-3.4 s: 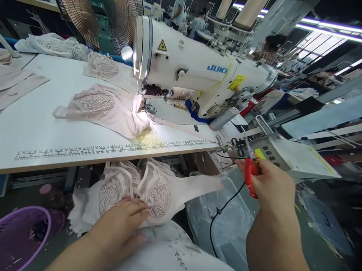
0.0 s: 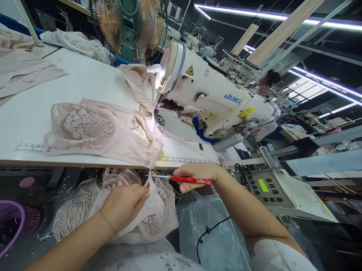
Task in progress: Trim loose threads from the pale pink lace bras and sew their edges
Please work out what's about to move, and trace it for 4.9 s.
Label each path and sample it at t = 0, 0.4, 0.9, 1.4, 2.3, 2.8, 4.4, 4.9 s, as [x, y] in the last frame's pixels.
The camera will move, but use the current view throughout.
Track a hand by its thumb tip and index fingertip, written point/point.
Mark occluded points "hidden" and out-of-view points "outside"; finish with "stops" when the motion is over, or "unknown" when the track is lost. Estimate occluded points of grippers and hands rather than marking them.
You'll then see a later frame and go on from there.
red and orange scissors: [181, 179] [181, 180] [181, 178] [182, 193] [184, 202] [188, 193] [205, 209] [196, 217]
pale pink lace bra: [136, 211] [137, 210] [139, 211] [162, 215] [169, 215] [172, 213] [170, 211] [189, 219]
left hand: [144, 194]/[142, 204] [143, 194]/[139, 205] [141, 194]/[140, 204] [155, 201]/[161, 212] [163, 199]/[160, 203] [165, 197]/[162, 206] [167, 189]/[163, 193] [181, 208]/[196, 204]
right hand: [178, 195]/[188, 185] [178, 195]/[187, 184] [177, 196]/[187, 183] [173, 210]/[174, 201] [174, 204]/[183, 202] [177, 202]/[178, 199] [190, 204]/[198, 210] [188, 217]/[203, 218]

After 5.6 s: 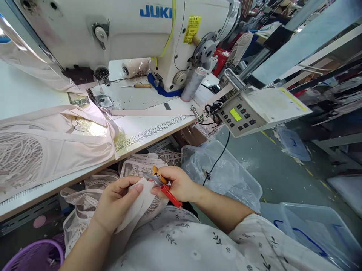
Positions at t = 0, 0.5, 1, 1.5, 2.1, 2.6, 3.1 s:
red and orange scissors: [163, 187] [175, 191] [178, 188] [179, 188] [161, 189] [150, 188] [145, 186]
pale pink lace bra: [139, 207] [143, 208] [143, 204] [143, 204] [141, 210] [136, 215] [134, 214]
left hand: [144, 184]/[144, 184] [151, 192]/[150, 194] [148, 185]/[146, 191] [148, 185]/[146, 193] [145, 188]/[144, 195] [135, 185]/[140, 185] [134, 186]/[140, 191]
right hand: [148, 198]/[164, 187] [175, 219]/[177, 192] [174, 207]/[184, 191] [172, 200]/[186, 186] [152, 199]/[171, 185] [141, 193]/[160, 186] [139, 187]/[154, 183]

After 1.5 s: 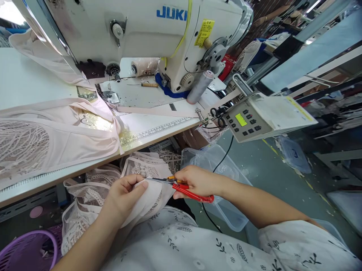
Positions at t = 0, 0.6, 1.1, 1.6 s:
red and orange scissors: [180, 187] [163, 186] [152, 185] [147, 182]
pale pink lace bra: [144, 199] [142, 205] [137, 209] [135, 209]
left hand: [151, 181]/[147, 190] [147, 185]/[145, 191] [137, 181]/[142, 181] [135, 182]/[141, 187]
right hand: [172, 199]/[187, 186] [154, 195]/[173, 183] [143, 189]/[162, 183] [141, 183]/[157, 180]

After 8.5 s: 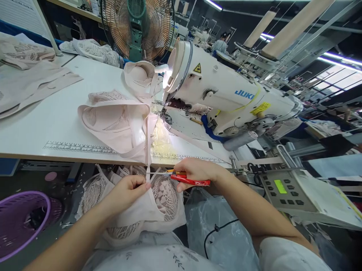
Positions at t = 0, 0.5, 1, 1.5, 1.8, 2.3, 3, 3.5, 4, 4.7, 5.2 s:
red and orange scissors: [180, 177] [181, 174] [188, 183] [185, 191] [188, 205] [189, 210] [201, 215] [196, 205] [194, 198] [208, 199] [207, 195]
pale pink lace bra: [135, 209] [142, 206] [167, 205] [170, 209] [163, 204] [161, 209] [171, 215] [180, 204] [174, 203] [187, 205] [173, 206]
left hand: [153, 183]/[138, 192] [153, 182]/[141, 193] [163, 193]/[173, 195] [170, 189]/[173, 194] [162, 183]/[159, 173] [168, 189]/[164, 189] [174, 200]/[168, 200] [177, 193]/[183, 185] [184, 185]/[179, 189] [193, 191]/[187, 197] [179, 187]/[171, 192]
right hand: [175, 195]/[186, 179] [175, 191]/[187, 177] [176, 194]/[179, 191] [180, 203]/[181, 194] [177, 212]/[183, 204] [179, 207]/[187, 209] [187, 219]/[190, 215] [190, 213]/[195, 210] [186, 198]/[200, 200] [196, 204]/[203, 203] [195, 195]/[198, 195]

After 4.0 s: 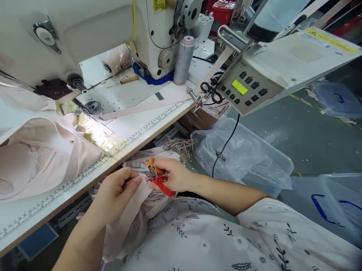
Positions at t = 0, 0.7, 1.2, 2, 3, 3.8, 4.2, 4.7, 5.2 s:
red and orange scissors: [157, 179] [165, 174] [163, 169] [159, 172] [159, 180] [169, 189] [174, 193] [176, 194] [179, 195]
pale pink lace bra: [133, 207] [145, 200] [133, 211] [112, 229] [118, 226] [138, 210] [140, 210] [141, 215] [145, 232]
left hand: [139, 177]/[140, 183] [144, 180]/[147, 188] [129, 189]/[132, 193] [96, 198]/[97, 203] [93, 208]/[90, 214] [140, 192]/[142, 198] [138, 190]/[141, 201] [139, 193]/[141, 203] [137, 211]/[140, 216]
right hand: [148, 188]/[165, 176] [152, 192]/[164, 180] [151, 181]/[157, 175] [145, 184]/[154, 179] [143, 192]/[154, 183] unknown

